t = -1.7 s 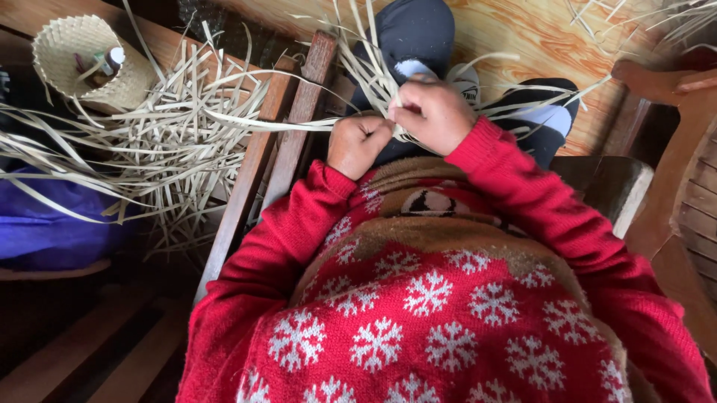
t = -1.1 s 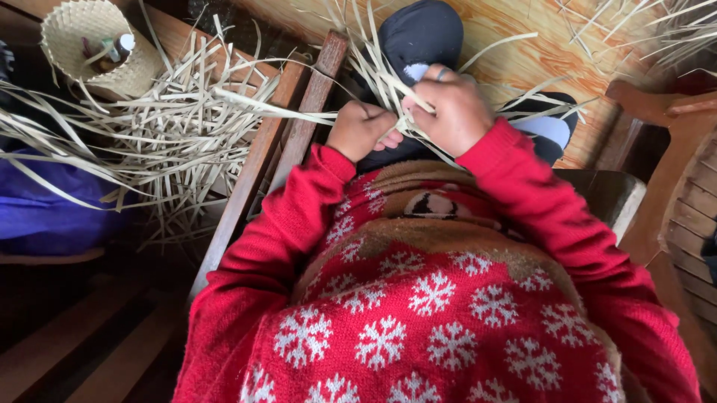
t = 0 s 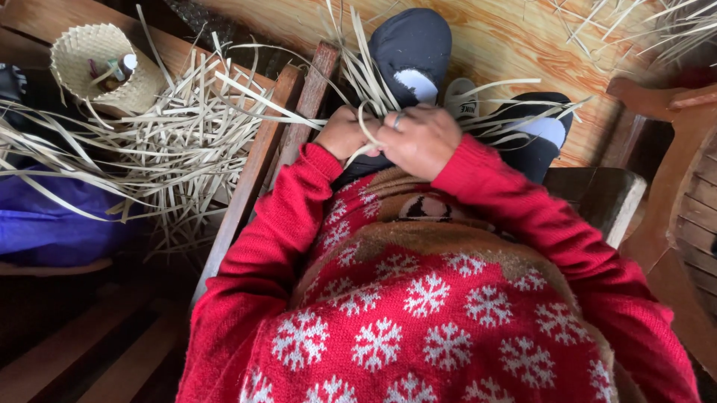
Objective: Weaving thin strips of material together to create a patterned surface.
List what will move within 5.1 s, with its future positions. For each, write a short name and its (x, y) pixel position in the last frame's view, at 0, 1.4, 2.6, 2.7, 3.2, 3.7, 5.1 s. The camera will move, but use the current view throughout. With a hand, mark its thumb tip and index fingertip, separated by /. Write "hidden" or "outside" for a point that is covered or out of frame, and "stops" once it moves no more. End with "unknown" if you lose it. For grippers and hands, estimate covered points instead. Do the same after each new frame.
partly woven bundle of pale palm strips: (379, 125) (397, 128) stops
left hand: (397, 127)/(388, 137) (392, 136)/(393, 129) (392, 135)/(392, 132) (389, 136)/(390, 134) (396, 135)/(398, 134) stops
right hand: (379, 142)/(387, 144) (398, 133)/(411, 127) (407, 147)/(418, 139) (403, 152)/(415, 148) (396, 126)/(393, 122) (403, 120)/(407, 123) (402, 147)/(411, 134)

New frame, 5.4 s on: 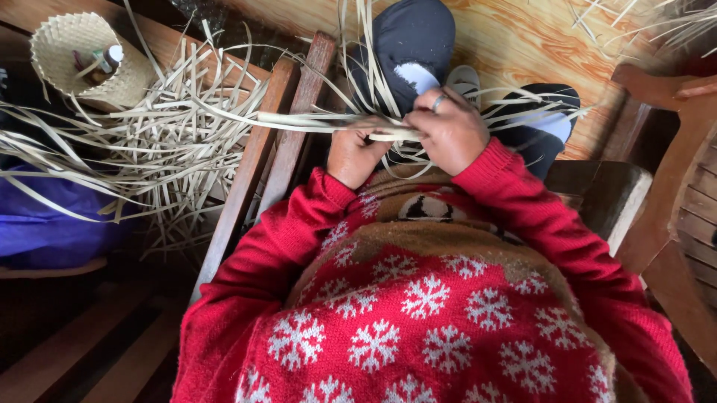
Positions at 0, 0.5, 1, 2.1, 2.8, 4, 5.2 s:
partly woven bundle of pale palm strips: (399, 132) (396, 135) (393, 137) (397, 129) (403, 134) (402, 89) (410, 113)
left hand: (396, 137)/(397, 130) (395, 137)/(400, 127) (397, 134)/(399, 127) (398, 137)/(397, 130) (392, 139)/(388, 142) (411, 87)/(407, 82) outside
right hand: (420, 128)/(414, 125) (412, 133)/(407, 134) (403, 133)/(406, 137) (398, 113)/(404, 117) (417, 157)/(421, 148) (452, 119)/(530, 16) (417, 120)/(423, 126)

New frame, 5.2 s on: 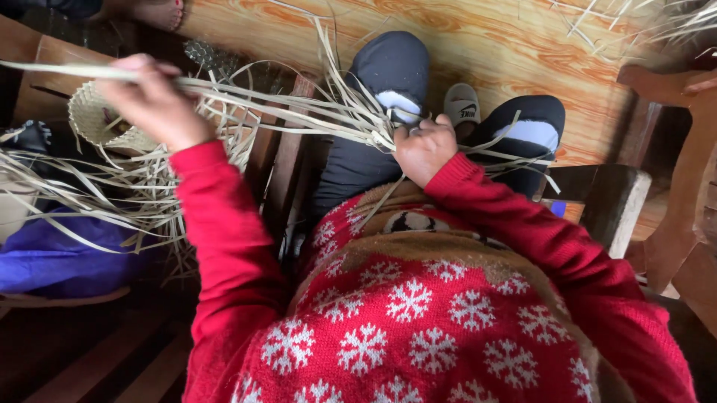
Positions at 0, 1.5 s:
left hand: (139, 59)/(127, 63) (355, 152)/(349, 137)
right hand: (400, 139)/(407, 145) (401, 128)/(401, 130)

